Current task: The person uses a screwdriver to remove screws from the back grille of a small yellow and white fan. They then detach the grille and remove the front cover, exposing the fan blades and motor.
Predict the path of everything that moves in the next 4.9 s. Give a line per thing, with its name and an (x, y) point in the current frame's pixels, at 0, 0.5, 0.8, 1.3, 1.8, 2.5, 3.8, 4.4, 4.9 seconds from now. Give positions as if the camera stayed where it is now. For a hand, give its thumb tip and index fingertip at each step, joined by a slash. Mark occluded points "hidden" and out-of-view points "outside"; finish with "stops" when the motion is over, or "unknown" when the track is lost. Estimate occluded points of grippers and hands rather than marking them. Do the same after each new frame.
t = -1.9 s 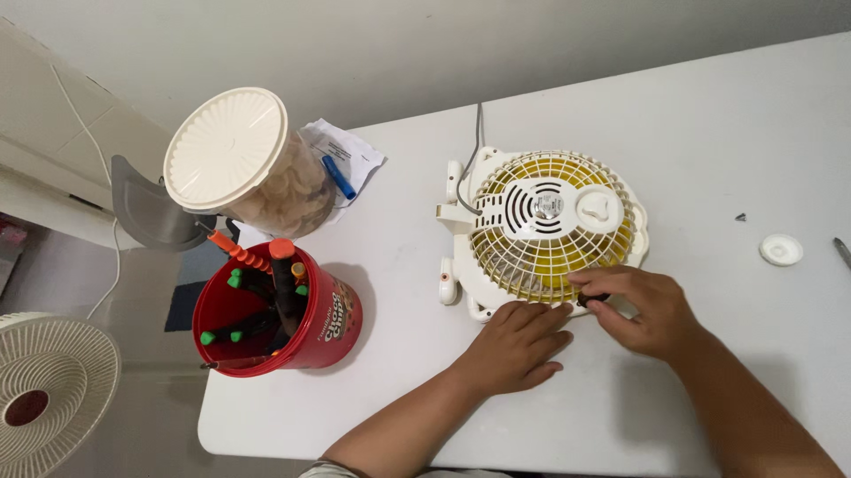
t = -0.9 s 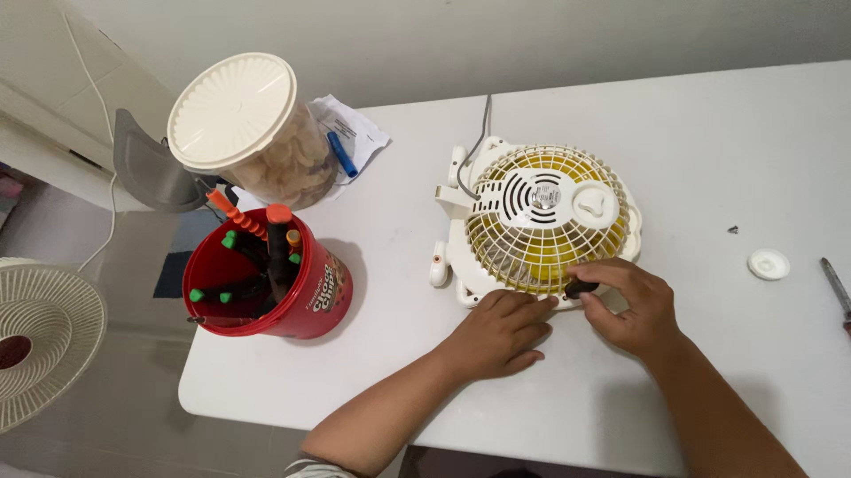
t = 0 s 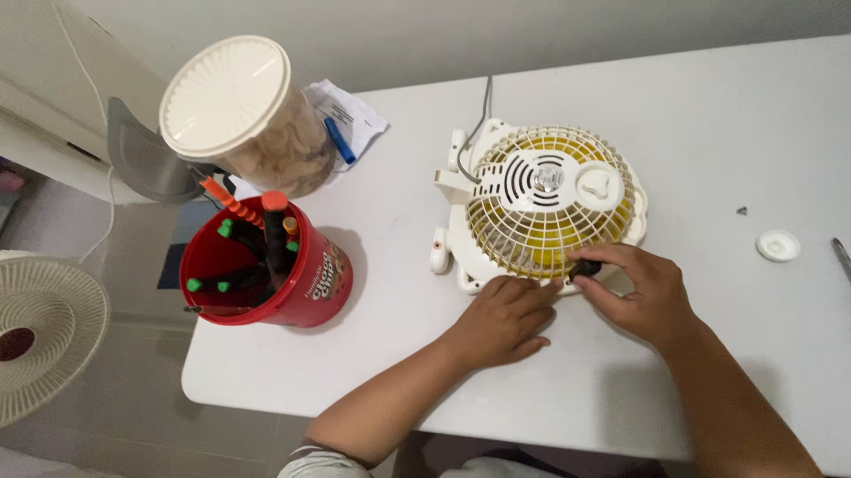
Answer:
left hand: (542, 345)/(547, 318) (547, 336)/(546, 315) (546, 335)/(546, 312) (547, 335)/(549, 305) (547, 335)/(549, 302) stops

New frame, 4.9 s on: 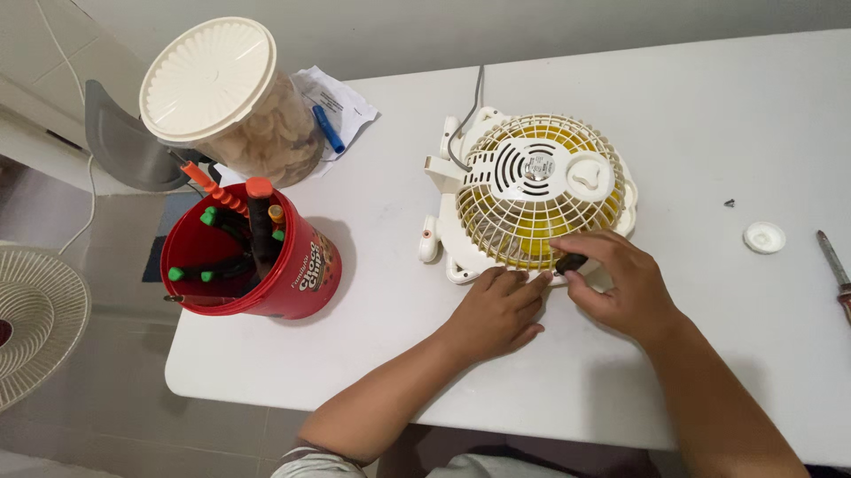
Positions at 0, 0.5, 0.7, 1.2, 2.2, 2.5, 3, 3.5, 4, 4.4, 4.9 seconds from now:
black and yellow screwdriver: (569, 263) (566, 265) (567, 261) (568, 260) (615, 242) (605, 242) (590, 254) (608, 253) (595, 255) (725, 218) outside
left hand: (538, 330)/(543, 294) (539, 330)/(546, 291) (539, 330)/(545, 293) (538, 330)/(543, 296) (536, 327)/(539, 298) (538, 319)/(535, 282) (538, 296)/(538, 324) (539, 298)/(535, 321) (553, 291)/(543, 321) (586, 316)/(573, 336) (698, 250)/(703, 250)
right hand: (564, 277)/(566, 242) (551, 283)/(563, 248) (557, 278)/(563, 242) (563, 273)/(564, 240) (622, 250)/(652, 201) (612, 249)/(638, 200) (595, 263)/(614, 218) (615, 255)/(637, 209) (601, 264)/(616, 216) (753, 206)/(785, 171) outside

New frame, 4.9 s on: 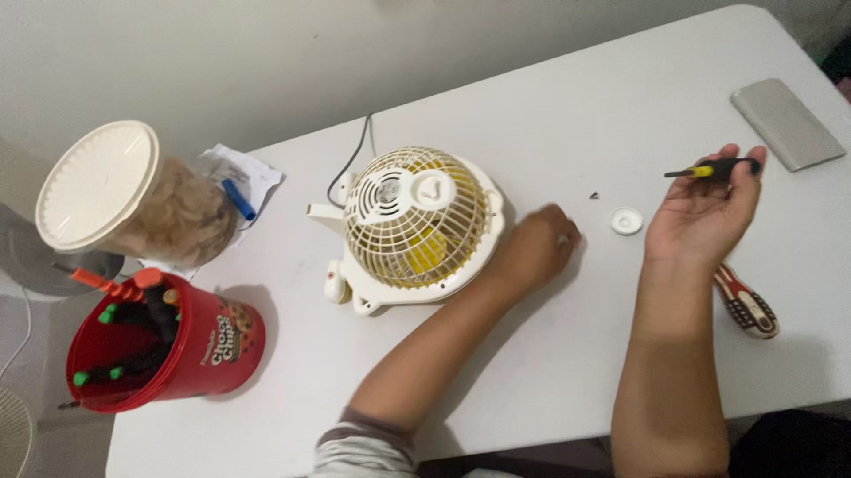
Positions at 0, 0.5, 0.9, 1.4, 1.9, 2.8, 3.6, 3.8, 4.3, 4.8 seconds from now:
black and yellow screwdriver: (713, 170) (699, 174) (697, 173) (689, 174) (688, 174) (651, 175) (465, 256) (416, 278) (376, 287) (375, 289)
left hand: (569, 239)/(576, 239) (589, 193)/(596, 183) (585, 194)/(597, 171) (592, 189)/(592, 173) (590, 194)/(592, 172) (514, 368)/(527, 346) (389, 307)/(374, 264) (391, 312)/(377, 269) (391, 315)/(375, 267) (392, 320)/(374, 264)
right hand: (745, 168)/(758, 151) (731, 170)/(745, 151) (728, 166)/(738, 149) (718, 166)/(729, 148) (716, 166)/(727, 148) (678, 166)/(675, 154) (463, 260)/(479, 225) (419, 290)/(419, 254) (378, 304)/(365, 272) (371, 305)/(367, 278)

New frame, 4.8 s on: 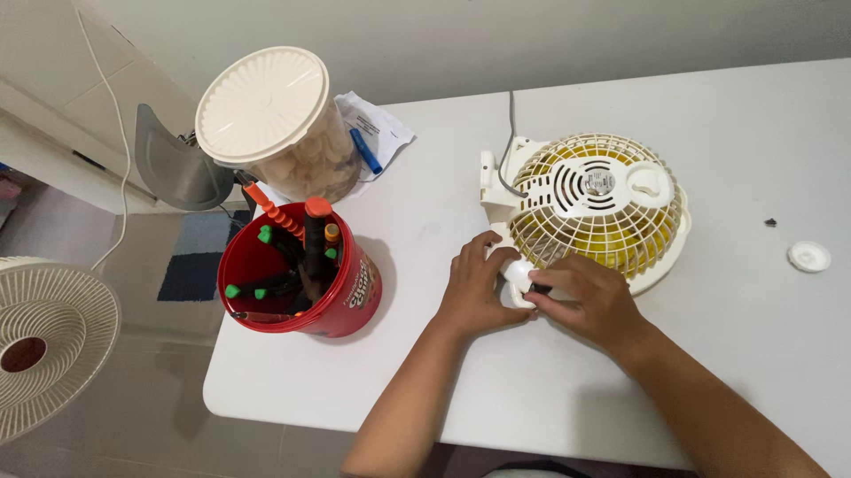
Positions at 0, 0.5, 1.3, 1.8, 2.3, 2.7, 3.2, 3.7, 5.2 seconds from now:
right hand: (527, 301)/(537, 272) (523, 299)/(557, 283) (546, 309)/(541, 282) (547, 301)/(527, 292) (509, 298)/(522, 269) (519, 312)/(527, 286) (530, 312)/(525, 283) stops

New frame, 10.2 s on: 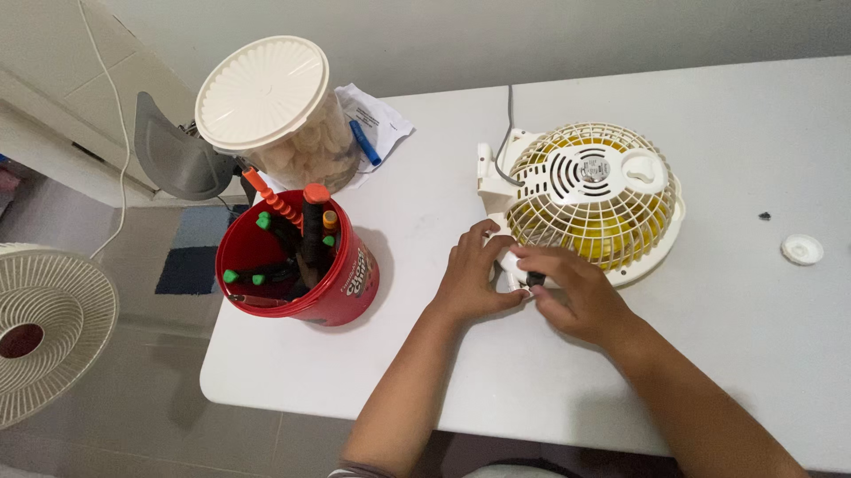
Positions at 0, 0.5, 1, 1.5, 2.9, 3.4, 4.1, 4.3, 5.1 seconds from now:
black and yellow screwdriver: (535, 279) (529, 282) (532, 274) (532, 278) (599, 240) (624, 229) (623, 228) (622, 232) outside
small dark screw: hidden hidden hidden hidden (546, 278) (569, 267) (574, 268) (566, 271) hidden
left hand: (524, 301)/(515, 245) (525, 301)/(513, 246) (523, 298)/(513, 245) (523, 298)/(513, 245) (548, 290)/(542, 273) (568, 269)/(559, 292) (562, 267)/(565, 294) (558, 269)/(560, 297) (740, 290)/(720, 297)
right hand: (531, 295)/(526, 263) (521, 297)/(518, 265) (527, 288)/(522, 257) (524, 293)/(516, 259) (601, 248)/(626, 204) (631, 231)/(656, 188) (629, 229)/(651, 184) (628, 232)/(648, 186) outside

